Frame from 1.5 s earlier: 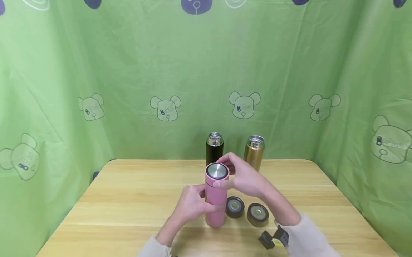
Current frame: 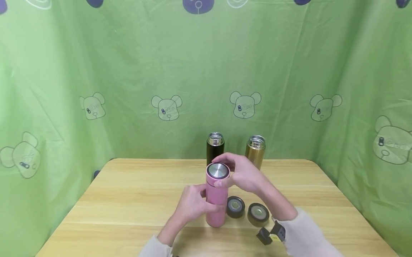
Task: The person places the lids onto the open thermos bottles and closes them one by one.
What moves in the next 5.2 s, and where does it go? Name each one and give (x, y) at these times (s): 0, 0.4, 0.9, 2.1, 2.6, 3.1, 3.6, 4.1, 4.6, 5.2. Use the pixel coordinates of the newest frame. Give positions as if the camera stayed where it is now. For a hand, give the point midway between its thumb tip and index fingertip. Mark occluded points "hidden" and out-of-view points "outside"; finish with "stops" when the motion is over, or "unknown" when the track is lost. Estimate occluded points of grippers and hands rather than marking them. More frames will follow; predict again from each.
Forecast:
pink thermos bottle: (216, 201) (217, 202) (217, 201) (216, 201) (217, 202) (216, 201) (217, 202) (217, 202) (217, 202) (203, 193)
pink lid with steel top: (218, 174) (219, 173) (219, 173) (218, 173) (219, 174) (218, 173) (218, 173) (218, 173) (218, 173) (204, 166)
left hand: (229, 199) (230, 199) (230, 200) (230, 200) (230, 201) (229, 201) (228, 201) (230, 199) (230, 199) (217, 189)
right hand: (224, 172) (225, 171) (224, 171) (224, 172) (224, 173) (224, 171) (225, 171) (247, 165) (255, 167) (259, 171)

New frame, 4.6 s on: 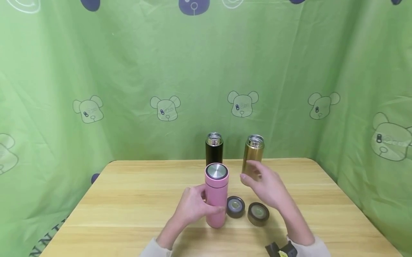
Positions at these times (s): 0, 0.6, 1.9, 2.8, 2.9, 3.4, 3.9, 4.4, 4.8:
pink thermos bottle: (216, 202) (203, 194) (134, 168) stops
pink lid with steel top: (217, 174) (203, 167) (127, 145) stops
left hand: (230, 199) (217, 189) (148, 165) (146, 165) (145, 165) (147, 179) (174, 176) (192, 171) (203, 177)
right hand: (253, 166) (258, 170) (259, 169) (249, 172) (248, 173) (246, 176) (245, 177) (244, 178) (239, 183)

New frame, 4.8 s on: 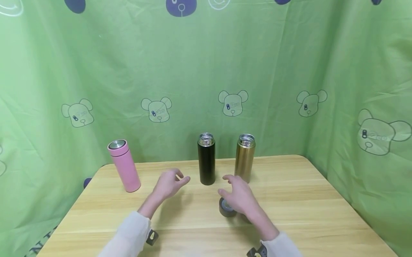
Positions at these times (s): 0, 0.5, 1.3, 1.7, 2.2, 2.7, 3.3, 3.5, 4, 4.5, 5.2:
black thermos bottle: (207, 160) (207, 160) (207, 160) (207, 160) (207, 160) (207, 160) (207, 160) (207, 159) (207, 159) (206, 161) (209, 178)
black thermos lid: (226, 207) (226, 207) (224, 205) (224, 199) (226, 194) (228, 192) (228, 190) (227, 190) (227, 189) (227, 189) (232, 186)
left hand: (196, 178) (205, 180) (206, 180) (205, 176) (206, 164) (213, 151) (219, 150) (220, 153) (220, 154) (221, 156) (223, 171)
right hand: (231, 183) (229, 198) (232, 203) (232, 198) (234, 194) (235, 191) (235, 189) (235, 189) (235, 188) (235, 188) (240, 185)

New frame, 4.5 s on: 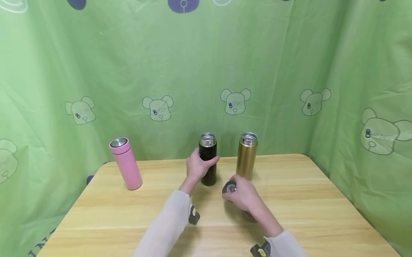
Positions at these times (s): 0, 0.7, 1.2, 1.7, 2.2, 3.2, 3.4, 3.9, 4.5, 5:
black thermos bottle: (208, 160) (211, 176) (212, 188) stops
black thermos lid: (229, 188) (235, 186) (237, 184) (237, 184) (238, 183) (243, 172) stops
left hand: (222, 154) (225, 170) (227, 181) stops
right hand: (237, 187) (241, 184) (244, 182) (244, 182) (245, 181) (252, 165) (252, 165) (249, 165) (248, 165) (250, 168)

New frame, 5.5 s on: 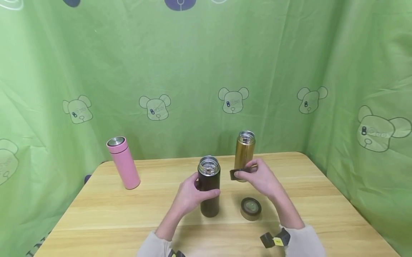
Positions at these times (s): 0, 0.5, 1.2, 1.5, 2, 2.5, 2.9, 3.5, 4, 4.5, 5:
black thermos lid: (241, 173) (240, 175) (240, 174) (239, 174) (240, 173) (238, 165) (231, 156) (217, 150) (211, 156) (209, 159) (209, 161)
right hand: (250, 169) (246, 173) (247, 172) (246, 172) (246, 171) (245, 161) (239, 153) (225, 148) (218, 154) (215, 157) (215, 159)

